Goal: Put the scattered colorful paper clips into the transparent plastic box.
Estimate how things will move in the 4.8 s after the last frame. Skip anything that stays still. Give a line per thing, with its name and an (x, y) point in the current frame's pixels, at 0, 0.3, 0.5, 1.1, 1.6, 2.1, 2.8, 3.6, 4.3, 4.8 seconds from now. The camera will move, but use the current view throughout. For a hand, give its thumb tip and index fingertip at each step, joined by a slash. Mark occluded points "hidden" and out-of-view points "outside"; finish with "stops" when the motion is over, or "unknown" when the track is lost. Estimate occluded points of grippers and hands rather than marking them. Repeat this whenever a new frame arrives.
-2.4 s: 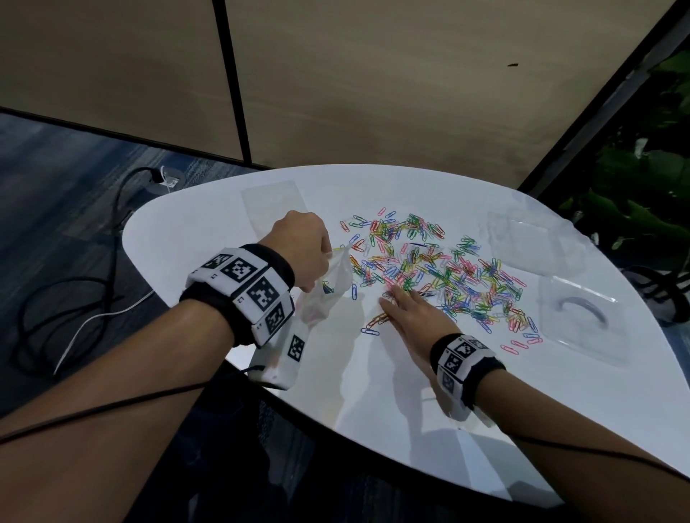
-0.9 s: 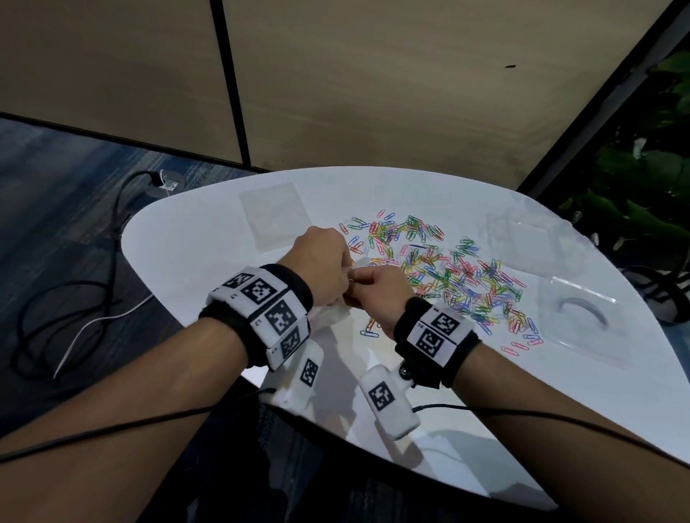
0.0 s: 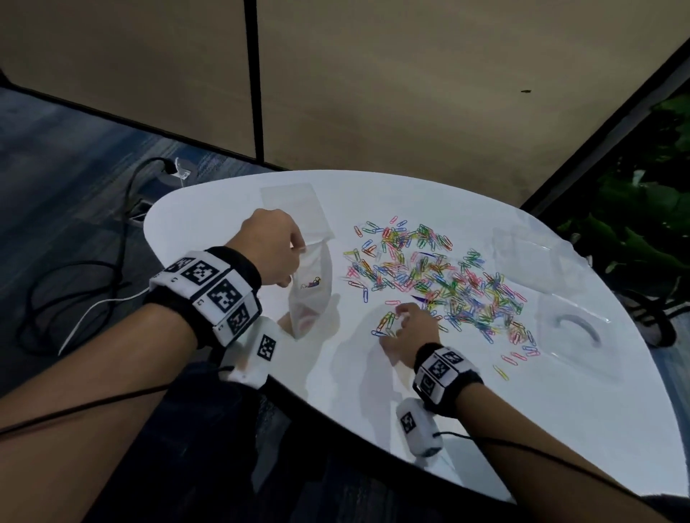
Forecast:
small clear plastic bag: (310, 287) (300, 281) (303, 281) (323, 277) (318, 292) (305, 275) (309, 275) (343, 280) (335, 279) (343, 273)
colorful paper clips: (440, 283) (441, 280) (442, 279) (421, 256) (444, 272) (444, 272) (442, 277) (429, 256) (438, 259) (446, 275)
left hand: (293, 247)/(300, 251) (279, 243)/(290, 247) (285, 244)/(295, 249) (306, 254)/(319, 254) (318, 249)/(327, 258) (286, 241)/(297, 241) (297, 244)/(305, 246) (334, 256)/(338, 258) (326, 244)/(329, 243) (331, 249)/(333, 246)
right hand: (378, 338)/(396, 314) (371, 290)/(370, 259) (372, 286)/(363, 275) (384, 250)/(381, 247) (333, 268)/(320, 268) (375, 247)/(360, 241) (384, 312)/(374, 295) (372, 262)/(366, 256) (370, 260)/(349, 257) (415, 325)/(398, 297)

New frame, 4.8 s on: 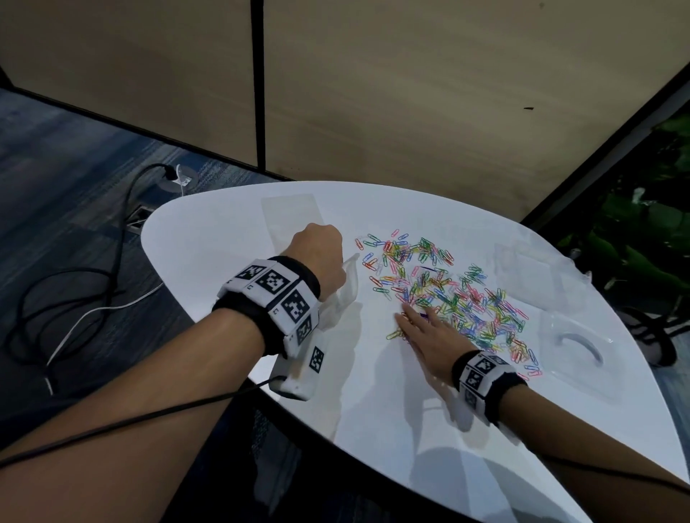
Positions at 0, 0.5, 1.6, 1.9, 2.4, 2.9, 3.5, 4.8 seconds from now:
small clear plastic bag: (344, 289) (352, 295) (358, 304) (359, 307) (376, 307) (396, 319) (416, 344) (408, 327)
colorful paper clips: (447, 291) (441, 289) (451, 287) (449, 296) (450, 294) (445, 291) (484, 296) (457, 297)
left hand: (332, 265)/(334, 261) (344, 271)/(348, 271) (345, 270)/(355, 273) (349, 274)/(356, 274) (369, 278)/(373, 274) (394, 285)/(396, 285) (421, 298)/(429, 305) (396, 286)/(401, 289)
right hand: (415, 342)/(398, 312) (435, 317)/(430, 318) (397, 306)/(382, 297) (427, 368)/(409, 331) (445, 332)/(439, 339) (457, 288)/(448, 283) (431, 318)/(421, 323) (440, 339)/(462, 312)

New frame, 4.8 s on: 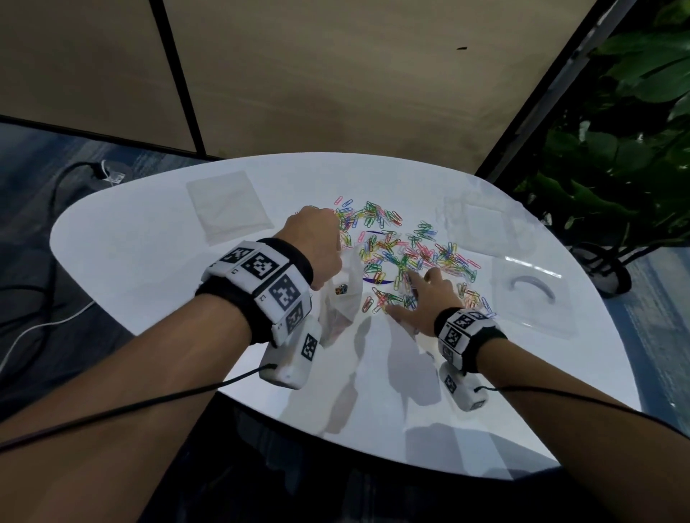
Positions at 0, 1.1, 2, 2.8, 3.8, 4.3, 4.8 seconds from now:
small clear plastic bag: (341, 294) (358, 301) (362, 304) (355, 291) (355, 305) (353, 290) (347, 288)
colorful paper clips: (401, 257) (408, 248) (414, 248) (404, 256) (413, 249) (413, 249) (408, 256)
left hand: (320, 254)/(330, 255) (358, 257)/(359, 252) (363, 262)/(366, 257) (345, 250)/(350, 243) (360, 260)/(367, 262) (342, 252)/(347, 250) (329, 260)/(337, 253)
right hand: (390, 301)/(411, 271) (379, 261)/(372, 260) (378, 281)/(359, 288) (458, 297)/(447, 299) (368, 282)/(363, 280) (456, 332)/(461, 295) (422, 319)/(429, 307)

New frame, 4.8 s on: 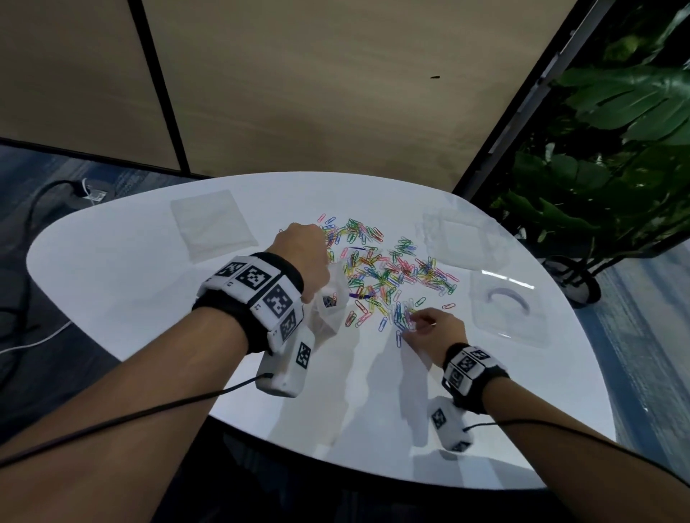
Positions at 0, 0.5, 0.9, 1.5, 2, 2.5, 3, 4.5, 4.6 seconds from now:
small clear plastic bag: (329, 303) (325, 303) (331, 304) (336, 299) (327, 298) (330, 298) (342, 312) (333, 298) (333, 297)
colorful paper clips: (386, 272) (381, 269) (382, 269) (376, 265) (376, 273) (380, 271) (380, 248) (373, 268) (374, 268)
left hand: (311, 276)/(319, 270) (306, 271)/(314, 268) (313, 273)/(322, 270) (322, 267)/(327, 261) (311, 260)/(320, 258) (316, 263)/(324, 261) (344, 273)/(348, 274) (316, 266)/(330, 271) (315, 265)/(328, 272)
right hand: (404, 332)/(410, 320) (400, 304)/(395, 310) (395, 292)/(398, 294) (366, 269)/(349, 262) (430, 292)/(412, 266) (429, 263)/(429, 264) (350, 287)/(344, 278) (414, 283)/(404, 291) (413, 287)/(406, 289)

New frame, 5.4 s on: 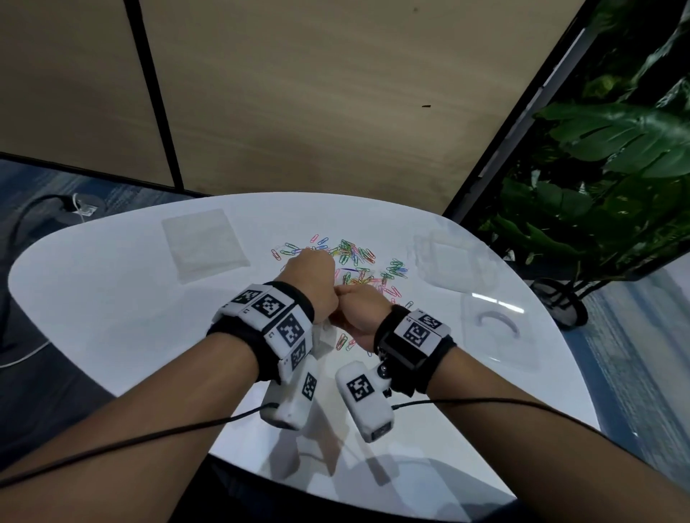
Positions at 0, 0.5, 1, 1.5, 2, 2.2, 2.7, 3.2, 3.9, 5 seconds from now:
small clear plastic bag: (323, 336) (322, 332) (313, 331) (312, 316) (314, 317) (315, 318) (320, 327) (313, 320) (310, 319) (313, 329)
colorful paper clips: (358, 275) (358, 275) (358, 275) (360, 288) (356, 289) (358, 289) (359, 283) (359, 283) (351, 285) (352, 279)
left hand: (325, 290)/(329, 283) (321, 287)/(328, 288) (311, 288)/(325, 287) (294, 286)/(302, 282) (297, 285)/(305, 282) (302, 284)/(308, 280) (312, 291)/(319, 288) (298, 288)/(306, 284) (287, 292)/(299, 285) (312, 284)/(316, 285)
right hand: (331, 315)/(313, 305) (334, 309)/(321, 310) (328, 313)/(312, 307) (392, 328)/(415, 312) (386, 313)/(381, 317) (393, 305)/(394, 305) (332, 295)/(325, 296) (376, 318)/(373, 308) (361, 319)/(359, 293) (318, 300)/(318, 296)

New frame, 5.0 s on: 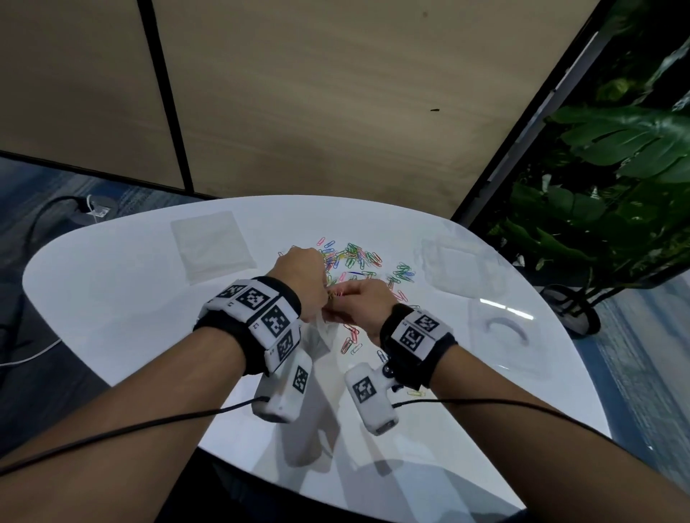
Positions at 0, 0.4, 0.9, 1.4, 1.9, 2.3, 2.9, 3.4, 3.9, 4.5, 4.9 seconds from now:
small clear plastic bag: (318, 332) (323, 327) (312, 323) (296, 322) (313, 321) (318, 322) (305, 319) (248, 318) (264, 320) (272, 326) (276, 315)
colorful paper clips: (361, 275) (361, 275) (361, 275) (348, 282) (355, 281) (357, 269) (348, 279) (342, 276) (342, 276) (341, 270) (341, 270)
left hand: (318, 287)/(322, 288) (309, 291)/(321, 284) (292, 294)/(303, 284) (273, 288)/(285, 283) (299, 283)/(304, 288) (308, 287)/(309, 287) (289, 287)/(293, 282) (230, 276)/(243, 279) (256, 285)/(270, 285) (275, 283)/(285, 284) (269, 279)/(278, 278)
right hand: (324, 304)/(323, 299) (345, 302)/(330, 299) (379, 385)/(393, 362) (352, 317)/(333, 294) (364, 307)/(363, 306) (331, 273)/(325, 276) (360, 279)/(350, 277) (341, 324)/(350, 296) (370, 302)/(368, 304) (292, 300)/(286, 295) (325, 294)/(318, 284)

